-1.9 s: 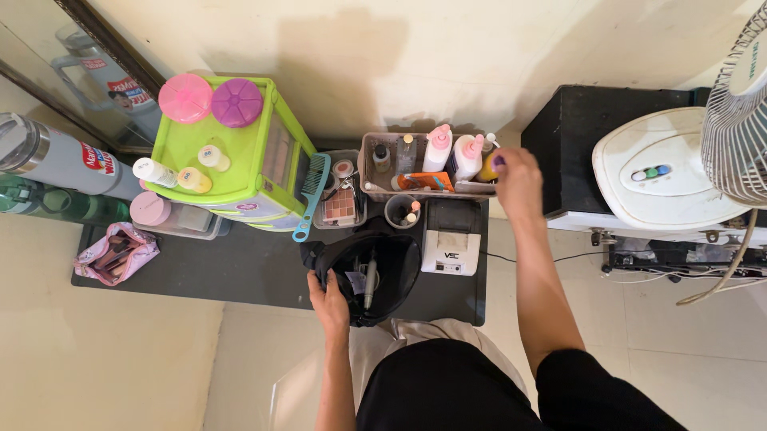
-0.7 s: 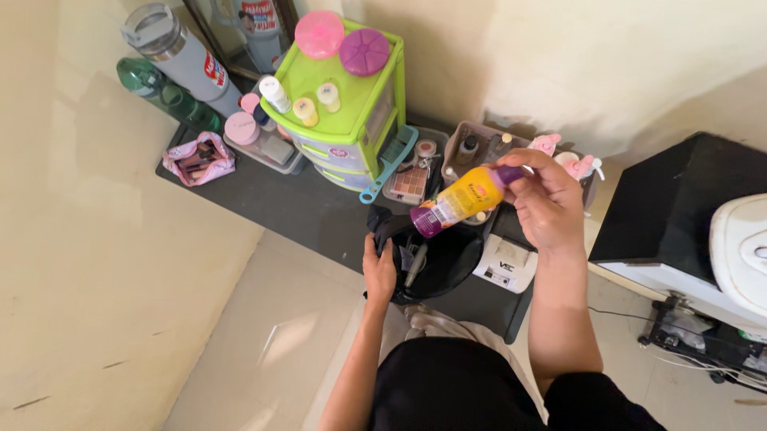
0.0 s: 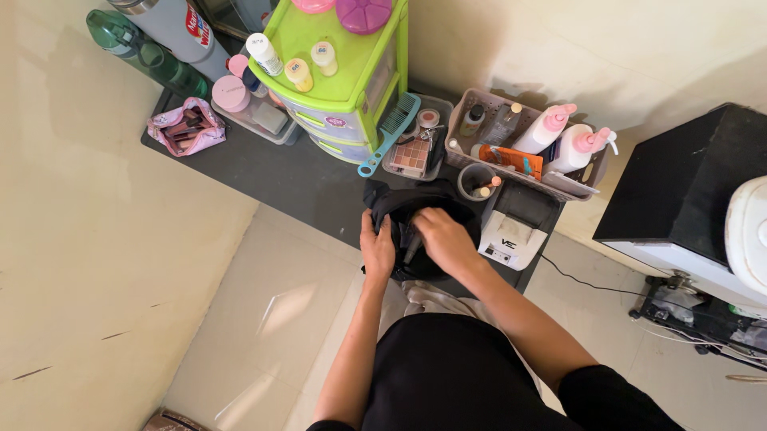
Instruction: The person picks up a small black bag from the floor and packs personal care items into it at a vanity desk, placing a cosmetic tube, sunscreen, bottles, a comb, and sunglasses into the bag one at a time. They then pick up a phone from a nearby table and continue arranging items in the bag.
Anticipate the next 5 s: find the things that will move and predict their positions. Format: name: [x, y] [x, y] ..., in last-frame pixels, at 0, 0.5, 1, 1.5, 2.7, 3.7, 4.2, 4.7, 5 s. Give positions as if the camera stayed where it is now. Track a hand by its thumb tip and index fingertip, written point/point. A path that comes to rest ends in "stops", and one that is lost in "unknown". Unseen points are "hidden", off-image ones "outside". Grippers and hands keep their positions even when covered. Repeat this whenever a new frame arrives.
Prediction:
small black bag: [419, 227] [416, 229] [423, 228] [368, 225] [282, 185] [283, 180] stops
yellow bottle with purple cap: [351, 188] [273, 183] stops
blue comb: [391, 133] [391, 133] [391, 133] [391, 133] [355, 192] [409, 154] [364, 142] stops
left hand: [386, 215]/[382, 205] [387, 215]/[382, 206] [386, 214]/[377, 203] [333, 210]/[326, 202] [251, 166]/[252, 163] [250, 163]/[253, 160] [250, 162]/[254, 161] [251, 161]/[254, 157] [250, 160]/[249, 155]
right hand: [425, 231]/[415, 220] [437, 220]/[440, 207] [466, 222]/[467, 198] [403, 210]/[393, 203] [367, 219]/[380, 199] [453, 206]/[463, 193] [438, 152]/[453, 136] [299, 74]/[298, 34] [287, 59]/[262, 19]

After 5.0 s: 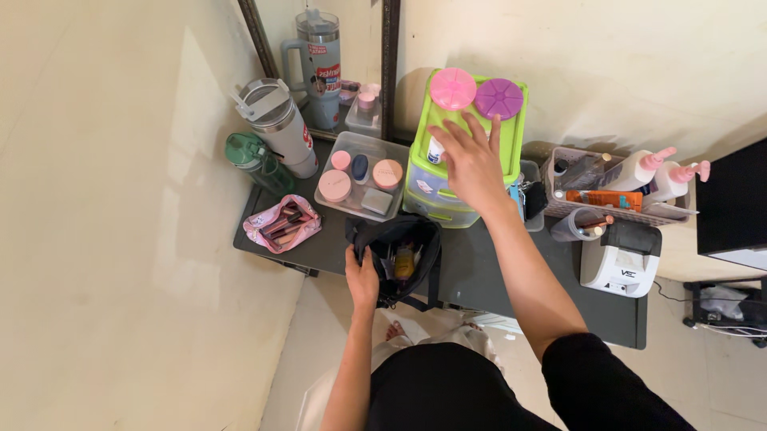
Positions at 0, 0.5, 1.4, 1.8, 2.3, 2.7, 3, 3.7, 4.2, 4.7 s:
small white bottle: [436, 148] [443, 178] [404, 251] [395, 254] [402, 247] stops
grey rectangular case: [376, 201] [376, 201] [376, 201] [376, 201] [376, 201] [382, 201] [386, 202] [375, 195] [386, 174] [417, 192]
right hand: [445, 156]/[432, 128] [456, 177]/[451, 154] [408, 256]/[399, 239] [404, 254]/[399, 245] [395, 207]/[385, 198] [382, 199]/[372, 195] [387, 203]/[377, 200] [386, 204]/[376, 189] [402, 171]/[389, 154] [453, 194]/[421, 164]

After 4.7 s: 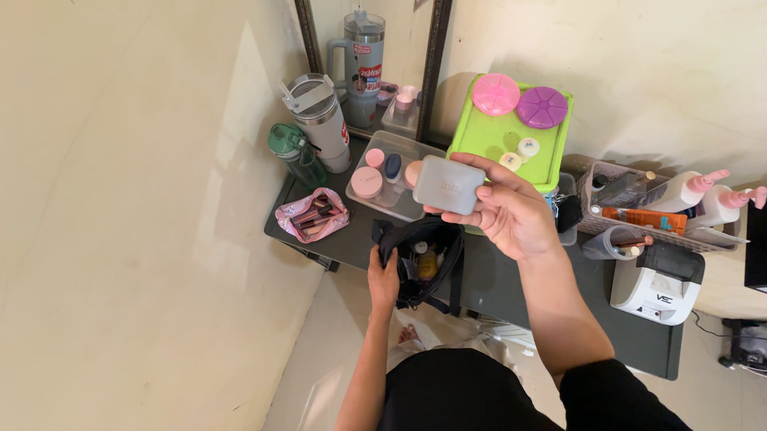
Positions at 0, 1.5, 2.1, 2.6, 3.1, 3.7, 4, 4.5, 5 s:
small black bag: [419, 259] [412, 262] [381, 247] [370, 236] [352, 242] [355, 241] [352, 242] [354, 246] [358, 244]
Vaseline jar with blue lid: [393, 166] [393, 166] [393, 166] [392, 166] [385, 165] [352, 167] [366, 187] [362, 233] [368, 245]
left hand: [393, 250]/[382, 242] [377, 254]/[370, 245] [348, 245]/[341, 239] [352, 250]/[347, 245] [334, 256]/[323, 249] [341, 246]/[329, 240] [341, 247]/[329, 243] [348, 253]/[328, 247] [352, 263]/[325, 253]
right hand: [485, 189]/[454, 159] [392, 226]/[394, 220] [380, 188]/[380, 190] [397, 170]/[392, 150] [382, 176]/[377, 150] [373, 176]/[348, 140] [396, 182]/[351, 147] [359, 239]/[347, 219] [371, 251]/[366, 236]

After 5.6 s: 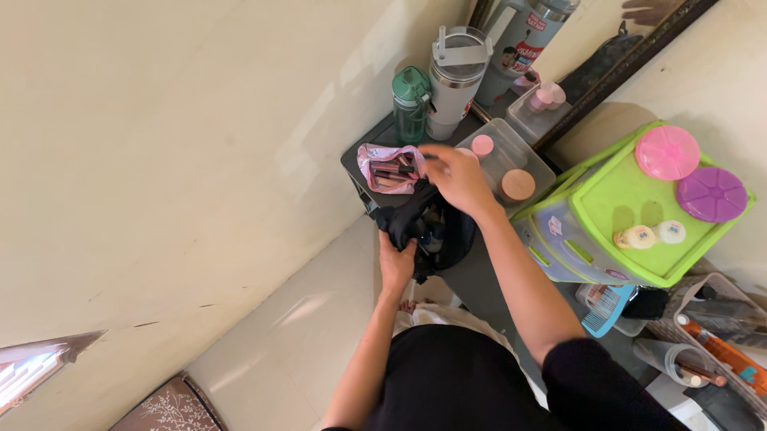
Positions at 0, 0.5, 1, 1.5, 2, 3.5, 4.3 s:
pink lip gloss tube with black cap: hidden hidden [395, 180] [407, 151] [490, 180] hidden hidden
right hand: [427, 172]/[421, 155] [397, 160]/[396, 158] [409, 173]/[408, 170] [413, 138]/[415, 130] [544, 164]/[532, 142] [479, 255]/[479, 244] [561, 261]/[553, 257]

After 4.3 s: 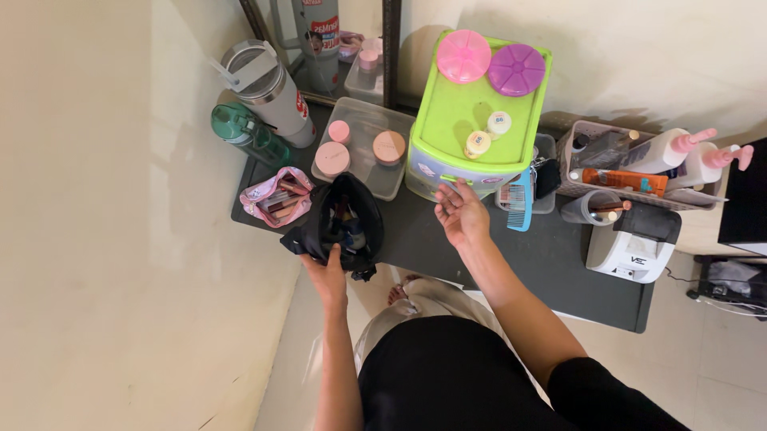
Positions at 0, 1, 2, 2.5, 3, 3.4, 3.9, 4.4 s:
small black bag: [339, 225] [340, 224] [337, 224] [338, 225] [333, 226] [323, 230] [330, 226] [330, 227]
translucent plastic drawer: [458, 177] [457, 203] stops
black sunglasses: hidden [444, 194] [442, 193] [462, 209] [457, 218] [399, 224] [341, 225] hidden
right hand: [461, 181]/[455, 181] [449, 239]/[441, 242] [445, 207]/[458, 211] [489, 207]/[495, 209] [517, 192]/[505, 193] [452, 199]/[442, 199] [349, 229]/[356, 219] [330, 241]/[324, 224]

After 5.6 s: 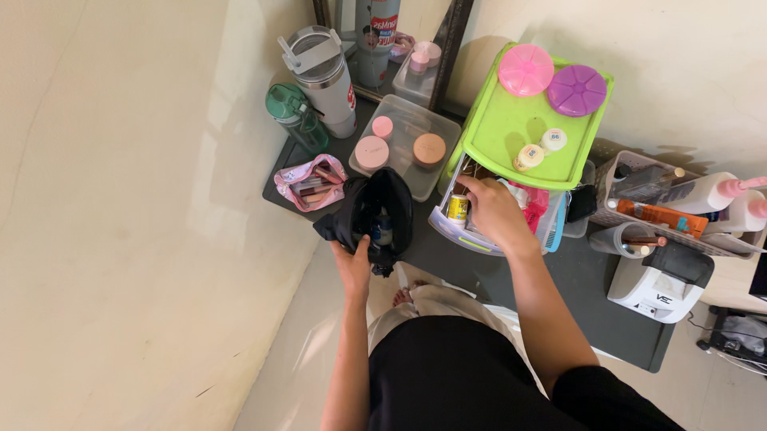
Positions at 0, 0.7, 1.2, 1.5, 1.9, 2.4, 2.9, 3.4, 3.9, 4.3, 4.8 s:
translucent plastic drawer: [491, 218] [491, 218] [491, 218] [491, 218] [491, 218] [491, 218] [491, 218] [491, 218] [491, 218] [502, 212] [500, 204]
wire-framed eyeglasses: [470, 175] [463, 183] [466, 185] [478, 194] [512, 197] [427, 228] [365, 214] [369, 219] stops
right hand: [471, 196]/[460, 181] [464, 193]/[469, 189] [459, 202]/[469, 187] [476, 202]/[475, 189] [534, 201]/[544, 197] [455, 228]/[461, 224] [384, 236]/[374, 214] [409, 260]/[388, 241] [470, 268]/[458, 255] [477, 250]/[467, 238] [482, 234]/[470, 224]

